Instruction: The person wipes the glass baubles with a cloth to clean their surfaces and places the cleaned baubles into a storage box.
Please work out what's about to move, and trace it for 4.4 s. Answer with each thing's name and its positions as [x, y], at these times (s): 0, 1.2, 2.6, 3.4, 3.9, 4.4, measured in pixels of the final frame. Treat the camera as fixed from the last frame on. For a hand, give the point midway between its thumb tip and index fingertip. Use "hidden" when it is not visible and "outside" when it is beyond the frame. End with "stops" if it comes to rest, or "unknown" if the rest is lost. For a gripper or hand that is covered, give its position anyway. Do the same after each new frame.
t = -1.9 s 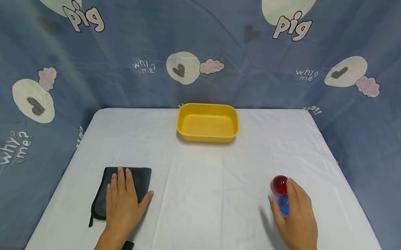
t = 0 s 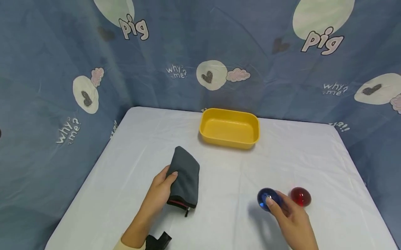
dark gray cloth: [184, 178] [206, 188] [204, 188] [206, 189] stops
blue glass ball: [269, 200] [217, 190] [200, 188] [205, 189] [209, 190] [208, 189]
left hand: [173, 166] [192, 171] [186, 171] [191, 172] [192, 173] [194, 172]
right hand: [264, 194] [205, 186] [194, 187] [195, 188] [204, 183] [199, 187]

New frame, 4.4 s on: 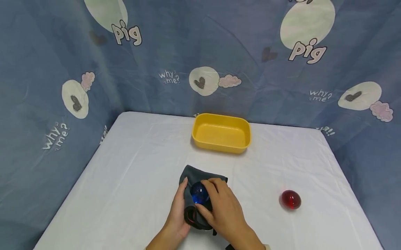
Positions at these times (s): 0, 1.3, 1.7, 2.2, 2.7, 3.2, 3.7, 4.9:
right hand: [192, 192] [196, 190] [195, 191] [199, 189] [197, 188] stops

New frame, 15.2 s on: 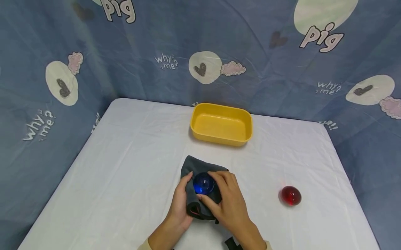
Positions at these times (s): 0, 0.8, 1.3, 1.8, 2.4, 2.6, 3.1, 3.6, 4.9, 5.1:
left hand: [191, 170] [192, 169] [191, 169] [191, 170] [191, 172] [190, 173] [193, 172] [194, 169] [198, 164] [198, 166]

